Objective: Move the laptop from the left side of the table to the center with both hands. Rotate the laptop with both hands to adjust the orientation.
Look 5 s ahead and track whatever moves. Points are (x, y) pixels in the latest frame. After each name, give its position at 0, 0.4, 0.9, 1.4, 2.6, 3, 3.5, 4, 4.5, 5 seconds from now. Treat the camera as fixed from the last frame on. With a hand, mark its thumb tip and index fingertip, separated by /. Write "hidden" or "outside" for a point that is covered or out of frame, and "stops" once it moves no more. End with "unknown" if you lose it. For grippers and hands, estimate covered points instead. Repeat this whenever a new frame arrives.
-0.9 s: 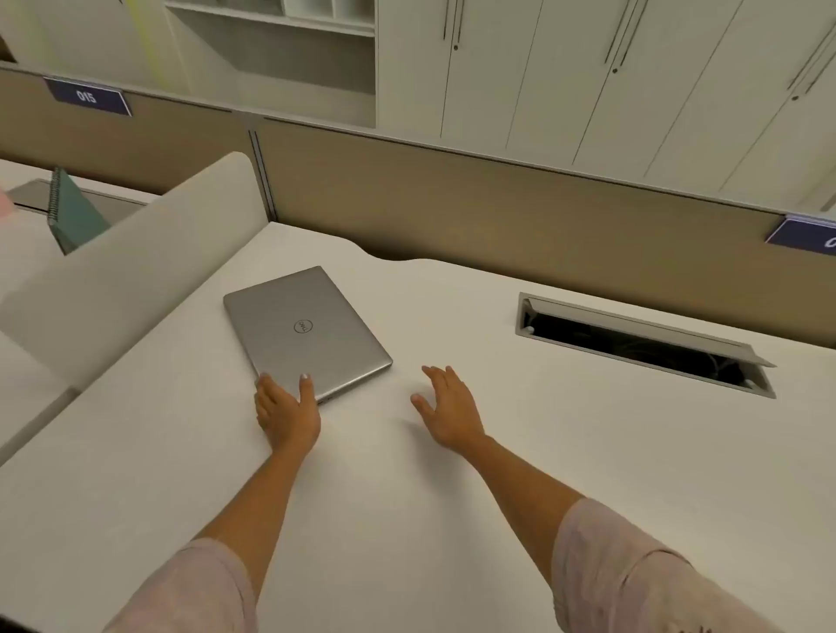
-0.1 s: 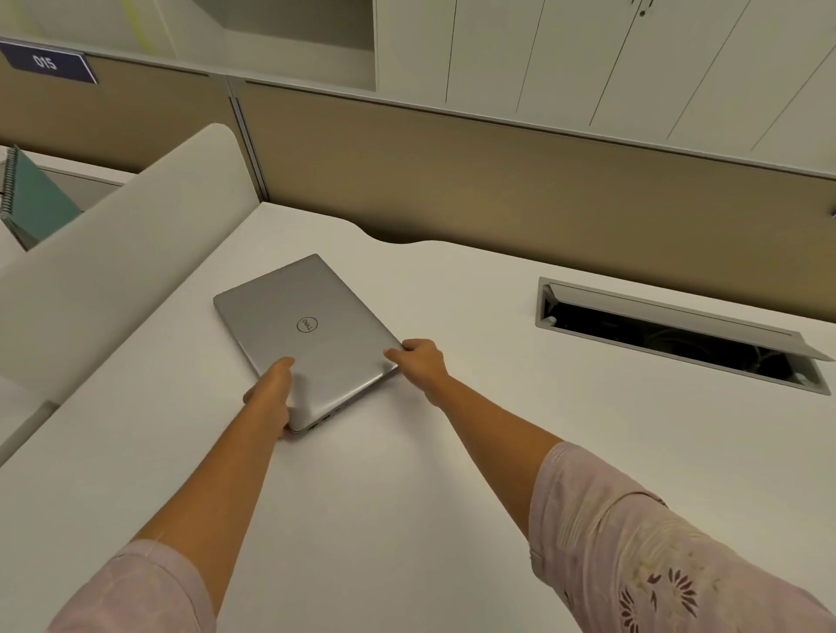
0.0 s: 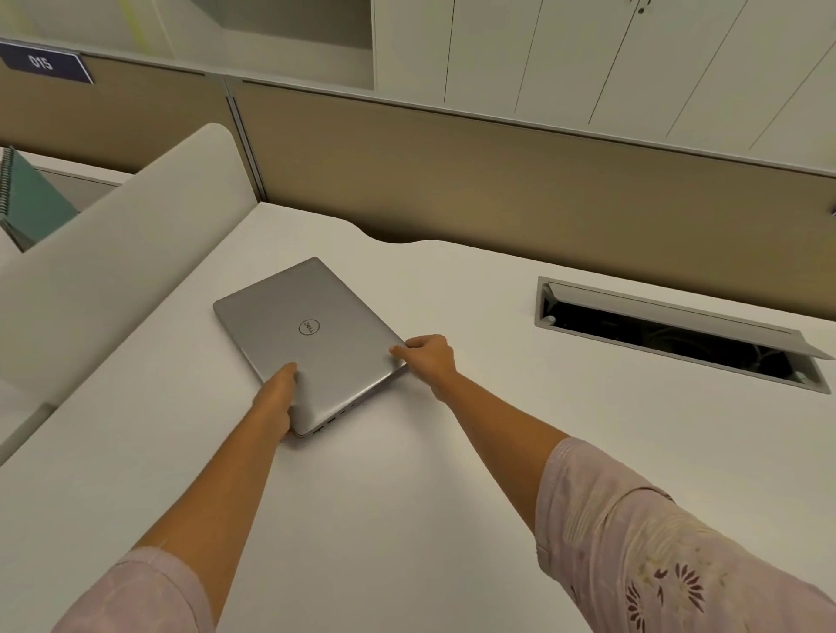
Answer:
silver Dell laptop: (310, 332) (320, 342) (390, 378) (492, 446) (506, 472) (505, 468) (503, 460) (500, 457) (524, 457) (532, 465)
left hand: (294, 362)/(287, 382) (292, 373)/(291, 409) (351, 409)/(344, 443) (441, 465)/(410, 485) (462, 501)/(423, 469) (521, 577)/(486, 486) (527, 608)/(492, 498) (522, 605)/(491, 497) (471, 574)/(497, 472) (471, 554)/(463, 437)
right hand: (394, 352)/(405, 360) (389, 364)/(416, 365) (462, 418)/(492, 412) (562, 520)/(601, 520) (576, 520)/(592, 508) (539, 456)/(547, 417) (502, 393)/(513, 363) (499, 381)/(510, 350) (555, 398)/(585, 385) (579, 413)/(614, 413)

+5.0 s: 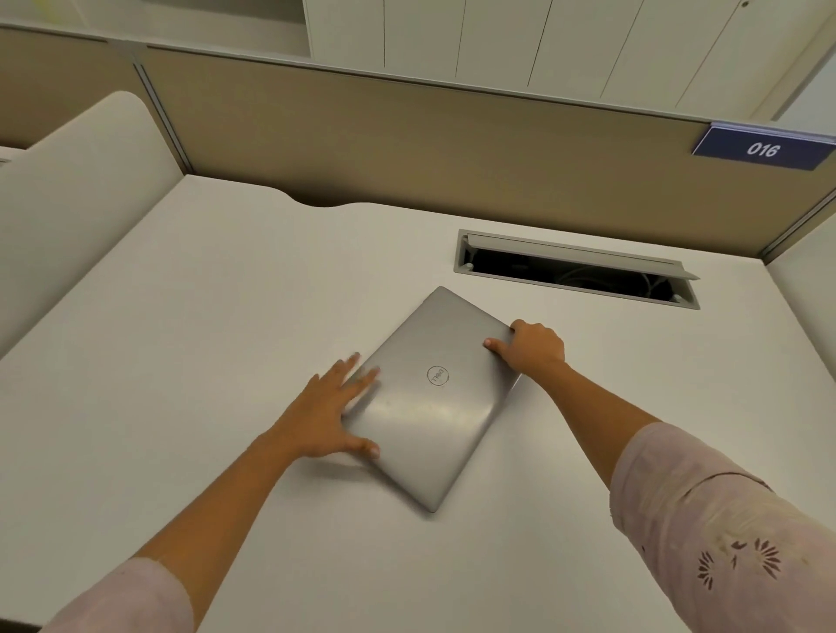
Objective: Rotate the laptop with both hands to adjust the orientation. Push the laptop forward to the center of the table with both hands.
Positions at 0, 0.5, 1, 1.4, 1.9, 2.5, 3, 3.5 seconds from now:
silver Dell laptop: (438, 378) (437, 381) (441, 407) (459, 404) (477, 400) (488, 383) stops
left hand: (383, 453)/(376, 361) (393, 411)/(346, 430) (358, 368)/(346, 391) (383, 333)/(368, 355) (412, 318)/(391, 336) (425, 307)/(407, 328) (432, 313)/(412, 331) (444, 373)/(386, 354)
right hand: (486, 339)/(519, 338) (486, 343)/(512, 334) (514, 375)/(534, 391) (540, 397)/(565, 411) (557, 408)/(586, 427) (565, 394)/(589, 412) (564, 392)/(586, 409) (569, 404)/(585, 409)

